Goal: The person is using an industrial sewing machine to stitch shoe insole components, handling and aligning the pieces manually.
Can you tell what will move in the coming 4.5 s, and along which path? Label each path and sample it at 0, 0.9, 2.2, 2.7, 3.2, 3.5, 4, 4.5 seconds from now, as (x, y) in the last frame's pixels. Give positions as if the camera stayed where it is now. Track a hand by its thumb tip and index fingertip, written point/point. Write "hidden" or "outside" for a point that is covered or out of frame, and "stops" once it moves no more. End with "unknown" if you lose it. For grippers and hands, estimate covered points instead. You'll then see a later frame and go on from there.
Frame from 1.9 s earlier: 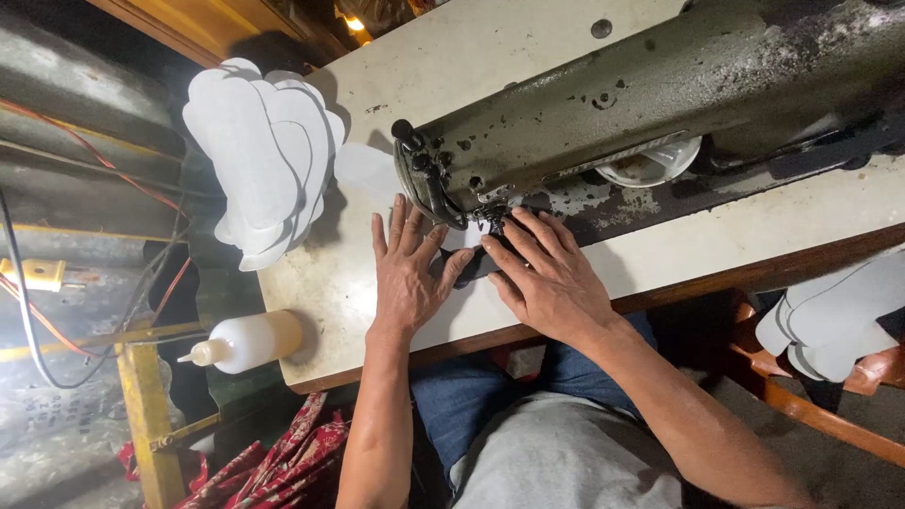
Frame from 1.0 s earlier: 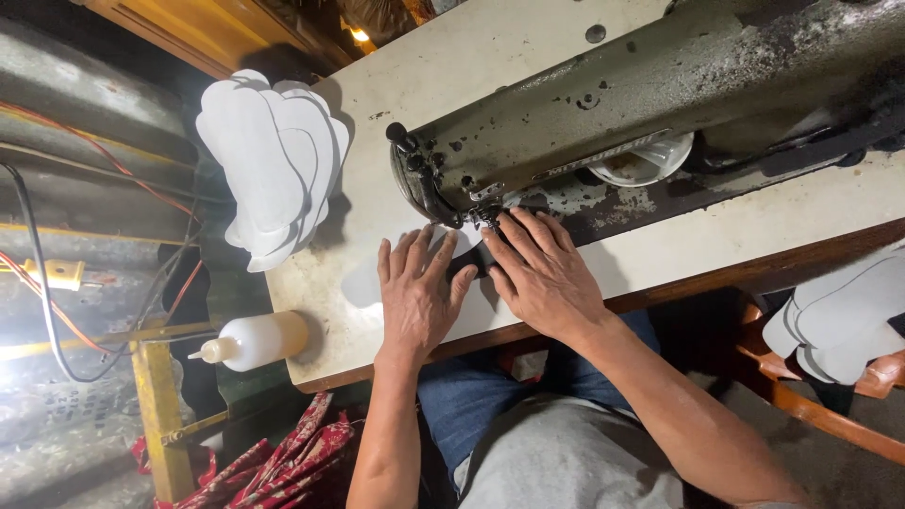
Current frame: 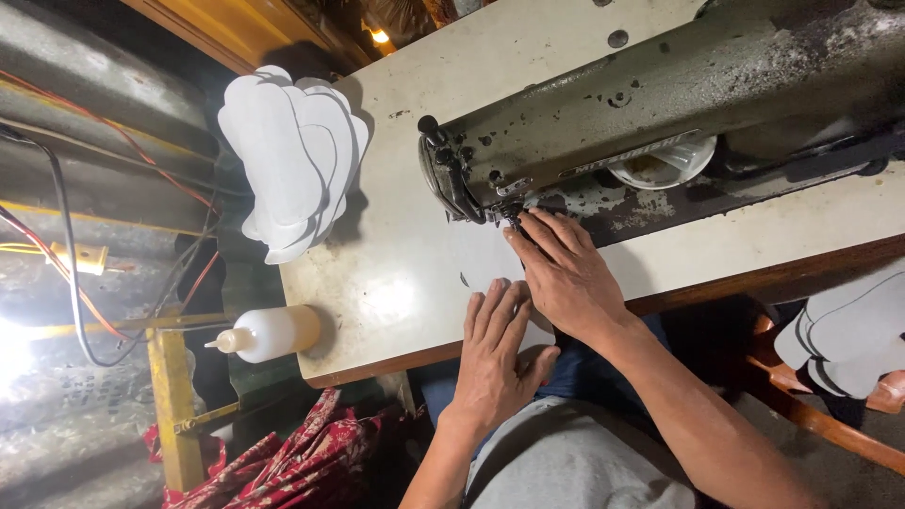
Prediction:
white fabric insole: (499, 276) (496, 269) (489, 251) (484, 236) (475, 213) (471, 193) (470, 180) (468, 170)
left hand: (555, 350)/(530, 301) (545, 337)/(519, 293) (519, 310)/(502, 278) (511, 300)/(498, 272) (504, 289)/(481, 255) (502, 282)/(474, 244) (502, 273)/(472, 231) (492, 260)/(471, 227)

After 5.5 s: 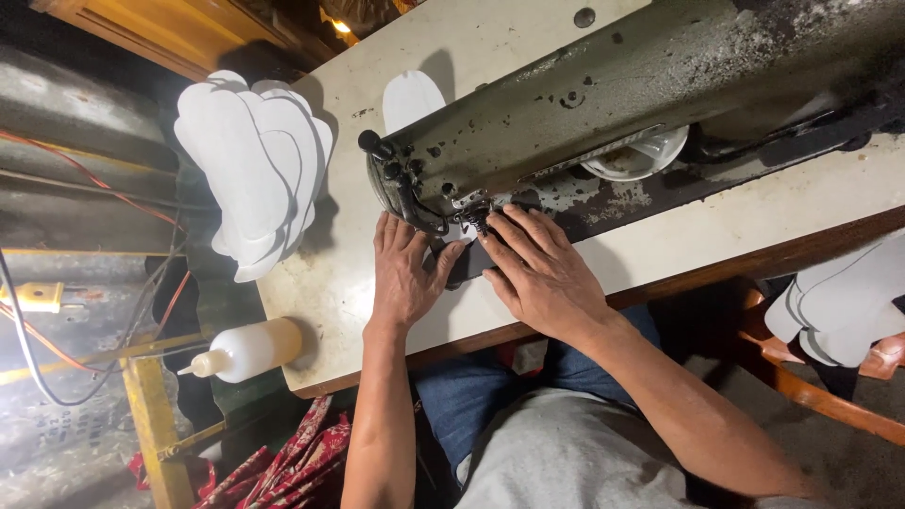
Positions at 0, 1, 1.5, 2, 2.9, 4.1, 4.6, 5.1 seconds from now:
white fabric insole: (431, 160) (408, 275) (447, 277) (479, 273) (471, 265) (462, 252) (450, 242) (442, 235)
white fabric insole: hidden hidden hidden hidden (834, 308) (863, 289) (845, 299) (842, 306)
left hand: (459, 247)/(438, 246) (485, 283)/(456, 251) (472, 325)/(454, 291) (509, 361)/(493, 327) (505, 347)/(493, 330) (476, 331)/(475, 315) (459, 323)/(463, 308) (459, 316)/(457, 299)
right hand: (483, 270)/(483, 243) (488, 276)/(484, 245) (579, 396)/(573, 386) (746, 297)/(734, 298) (781, 324)/(819, 306) (828, 311)/(825, 299) (799, 326)/(798, 283) (788, 321)/(786, 289)

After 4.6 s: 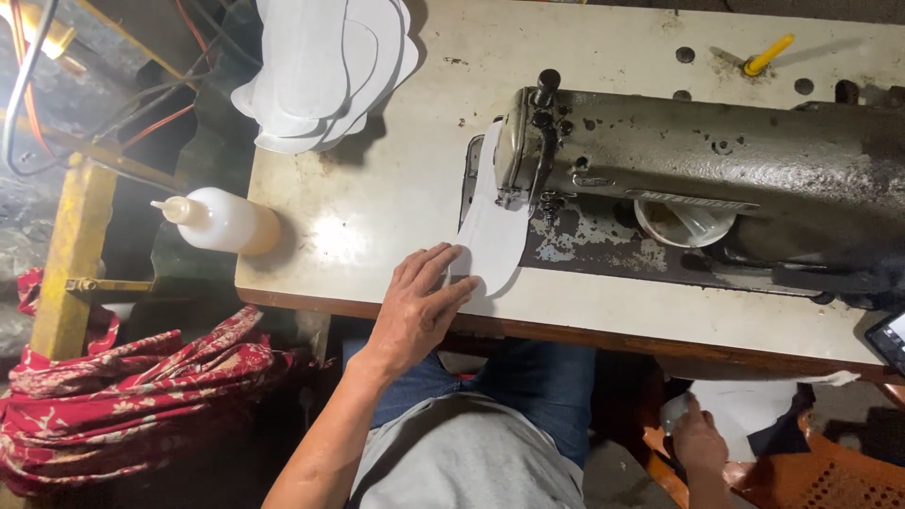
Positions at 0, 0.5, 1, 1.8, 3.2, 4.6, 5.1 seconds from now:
white fabric insole: (493, 216) (491, 206) (496, 194) (487, 169) (493, 136) (498, 110) (500, 102)
white fabric insole: (721, 417) (716, 421) (711, 423) (723, 419) (508, 302) (495, 296) (488, 291)
left hand: (462, 294)/(475, 281) (468, 286)/(475, 270) (470, 275)/(477, 260) (464, 257)/(471, 242) (469, 254)/(481, 223) (480, 214)/(483, 193) (484, 194)/(479, 170)
right hand: (680, 425)/(692, 391) (674, 418)/(682, 393) (670, 416)/(687, 394) (717, 409)/(712, 394) (562, 292)/(545, 266) (520, 286)/(500, 264) (530, 282)/(501, 257)

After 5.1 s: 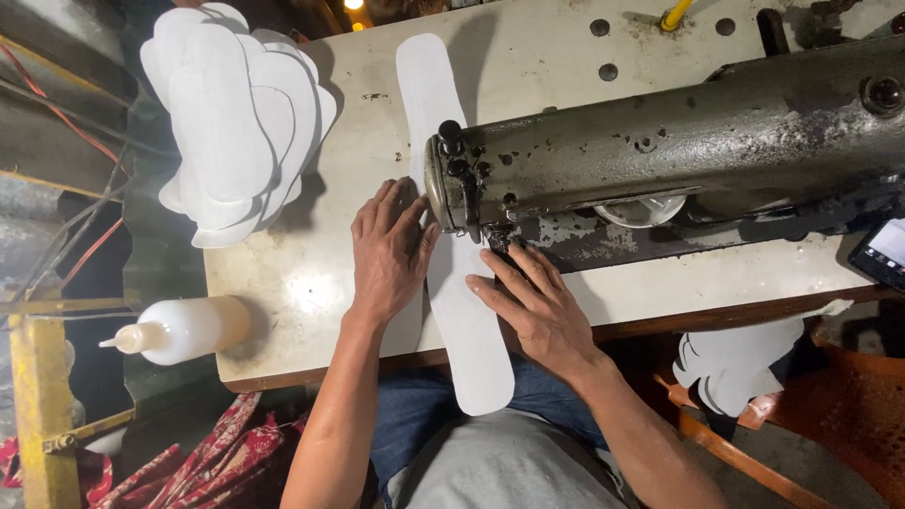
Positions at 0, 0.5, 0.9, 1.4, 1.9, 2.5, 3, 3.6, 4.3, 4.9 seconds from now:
white fabric insole: (428, 129) (425, 115) (404, 121) (399, 133) (406, 135) (377, 217) (380, 214) (187, 119) (195, 148) (195, 148)
white fabric insole: (470, 320) (471, 310) (469, 300) (471, 293) (472, 305) (464, 294) (465, 284) (464, 265) (462, 254) (454, 249)
left hand: (438, 224)/(428, 200) (433, 214)/(425, 191) (428, 216)/(412, 195) (412, 231)/(400, 222) (398, 245)/(386, 202) (415, 319)/(370, 291) (353, 330)/(350, 302) (187, 252)/(155, 225) (441, 299)/(427, 274) (465, 321)/(439, 273)
right hand: (508, 299)/(473, 283) (511, 295)/(479, 279) (501, 296)/(486, 283) (506, 297)/(484, 274) (523, 308)/(489, 284) (516, 326)/(482, 284) (537, 325)/(482, 290) (520, 328)/(482, 294) (496, 323)/(485, 292) (476, 333)/(471, 294)

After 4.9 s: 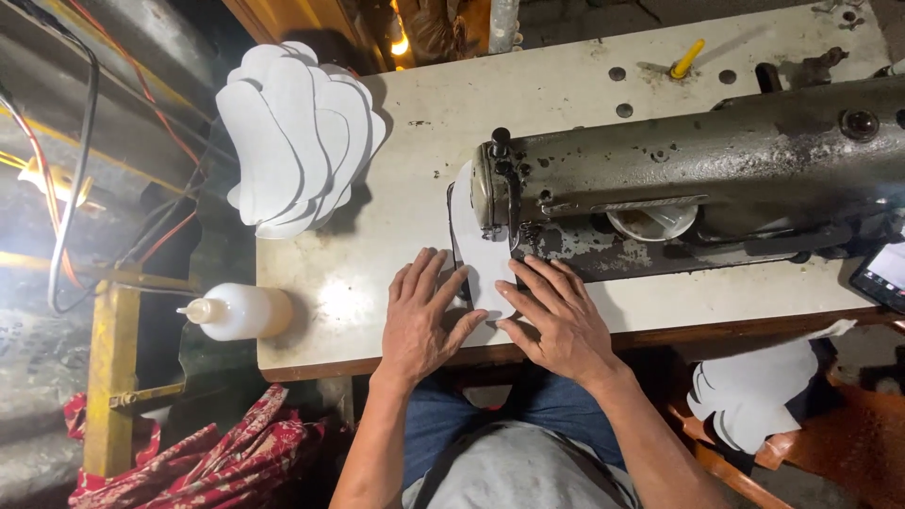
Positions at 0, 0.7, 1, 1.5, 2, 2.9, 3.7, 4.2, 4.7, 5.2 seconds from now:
white fabric insole: (482, 247) (482, 249) (485, 239) (483, 223) (487, 219) (492, 196) (479, 182) (449, 186) (421, 225) (424, 272)
left hand: (488, 313)/(466, 271) (489, 309)/(470, 266) (490, 307)/(472, 247) (491, 297)/(472, 240) (493, 289)/(472, 232) (483, 270)/(470, 210) (482, 258)/(470, 210) (480, 259)/(467, 218) (485, 285)/(462, 248) (485, 298)/(471, 269)
right hand: (499, 322)/(495, 287) (507, 305)/(500, 274) (505, 306)/(503, 272) (505, 299)/(513, 261) (504, 305)/(508, 278) (505, 301)/(511, 265) (495, 299)/(504, 254) (489, 299)/(500, 253) (490, 300)/(500, 255) (496, 298)/(499, 258)

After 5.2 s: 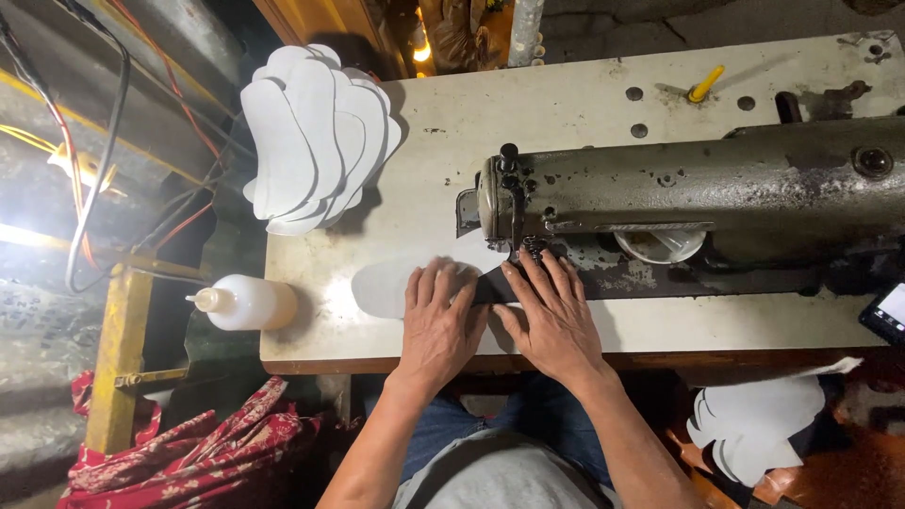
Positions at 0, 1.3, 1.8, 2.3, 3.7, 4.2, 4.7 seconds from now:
white fabric insole: (427, 276) (490, 300) (491, 291) (491, 280) (491, 260) (488, 253) (487, 245)
left hand: (486, 307)/(474, 277) (503, 384)/(491, 343) (500, 377)/(491, 336) (497, 368)/(481, 315) (505, 340)/(483, 292) (505, 332)/(479, 282) (488, 324)/(475, 279)
right hand: (497, 308)/(503, 267) (515, 302)/(514, 267) (514, 302)/(515, 267) (513, 304)/(516, 268) (508, 302)/(516, 267) (504, 305)/(516, 267) (497, 312)/(512, 266)

